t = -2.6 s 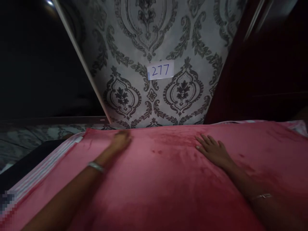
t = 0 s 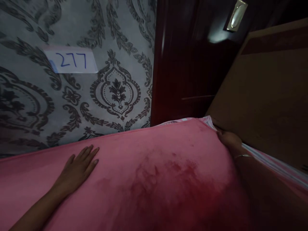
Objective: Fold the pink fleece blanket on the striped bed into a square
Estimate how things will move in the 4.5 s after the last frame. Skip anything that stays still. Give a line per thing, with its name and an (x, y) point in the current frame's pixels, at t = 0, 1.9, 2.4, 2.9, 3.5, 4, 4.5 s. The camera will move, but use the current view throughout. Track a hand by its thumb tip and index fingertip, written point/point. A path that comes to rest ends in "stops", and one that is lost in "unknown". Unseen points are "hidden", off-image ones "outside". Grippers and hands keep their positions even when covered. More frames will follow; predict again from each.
pink fleece blanket: (111, 183) outside stops

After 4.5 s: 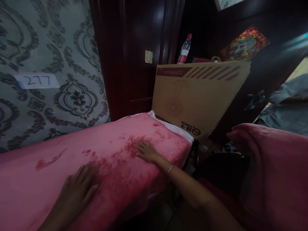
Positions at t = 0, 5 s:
pink fleece blanket: (77, 170) (55, 203)

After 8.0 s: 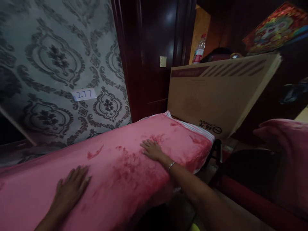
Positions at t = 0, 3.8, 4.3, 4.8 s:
pink fleece blanket: (103, 173) (115, 155) (117, 154) (120, 152)
right hand: (142, 152)/(140, 145) (184, 123)/(185, 126) (190, 126)/(191, 128) (199, 130)/(201, 131)

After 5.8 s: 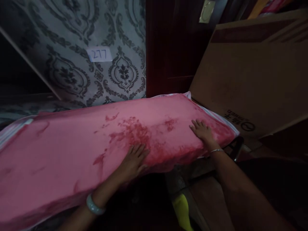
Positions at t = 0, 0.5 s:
left hand: (145, 164)/(149, 150) (117, 182)/(121, 166)
right hand: (190, 126)/(192, 121) (198, 133)/(201, 130)

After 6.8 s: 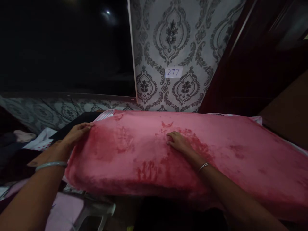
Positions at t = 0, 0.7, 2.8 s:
pink fleece blanket: (180, 154) (178, 153) (233, 145)
left hand: (95, 126)/(93, 127) (85, 122)/(86, 119) (16, 11)/(30, 27)
right hand: (169, 142)/(166, 136) (165, 145)/(164, 137) (288, 63)/(269, 68)

